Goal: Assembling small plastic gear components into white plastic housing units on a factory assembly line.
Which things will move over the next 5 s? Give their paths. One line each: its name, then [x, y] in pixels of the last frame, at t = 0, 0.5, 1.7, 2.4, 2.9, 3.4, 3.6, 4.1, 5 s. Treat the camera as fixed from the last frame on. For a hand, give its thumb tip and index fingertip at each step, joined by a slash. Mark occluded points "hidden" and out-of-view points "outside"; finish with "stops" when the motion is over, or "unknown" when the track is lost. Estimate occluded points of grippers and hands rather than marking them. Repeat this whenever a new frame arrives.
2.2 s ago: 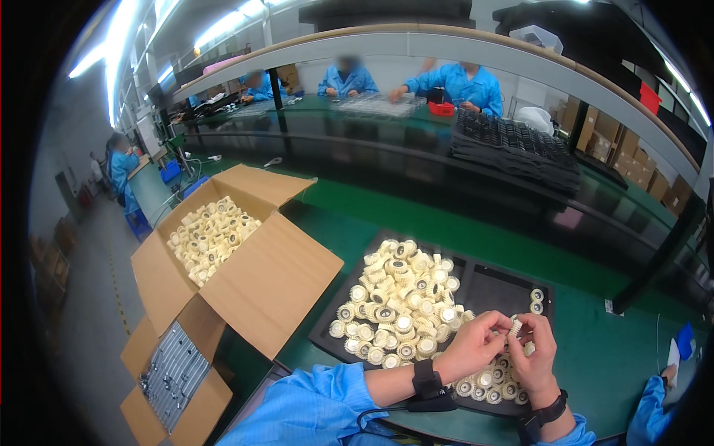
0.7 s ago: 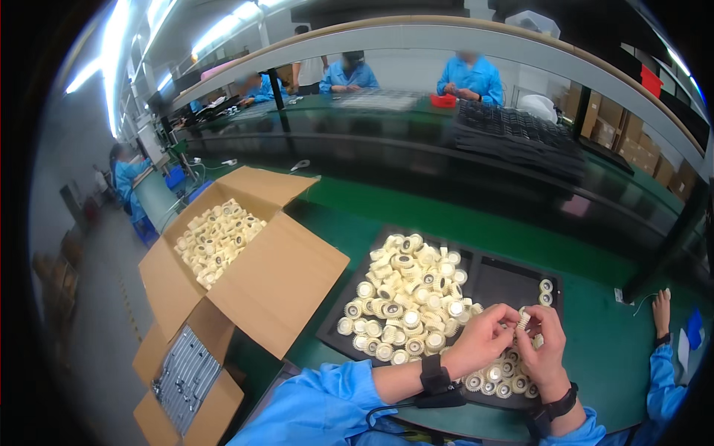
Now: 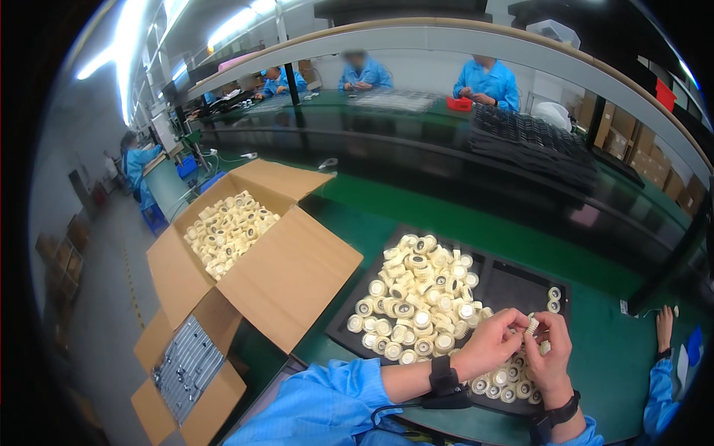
left hand: [518, 337]/[525, 325] [519, 338]/[526, 326] [322, 403]/[323, 408] [335, 412]/[333, 415] [345, 402]/[343, 404] [356, 417]/[359, 416] [451, 259]/[454, 252] [433, 183]/[418, 177] [455, 199]/[448, 189]

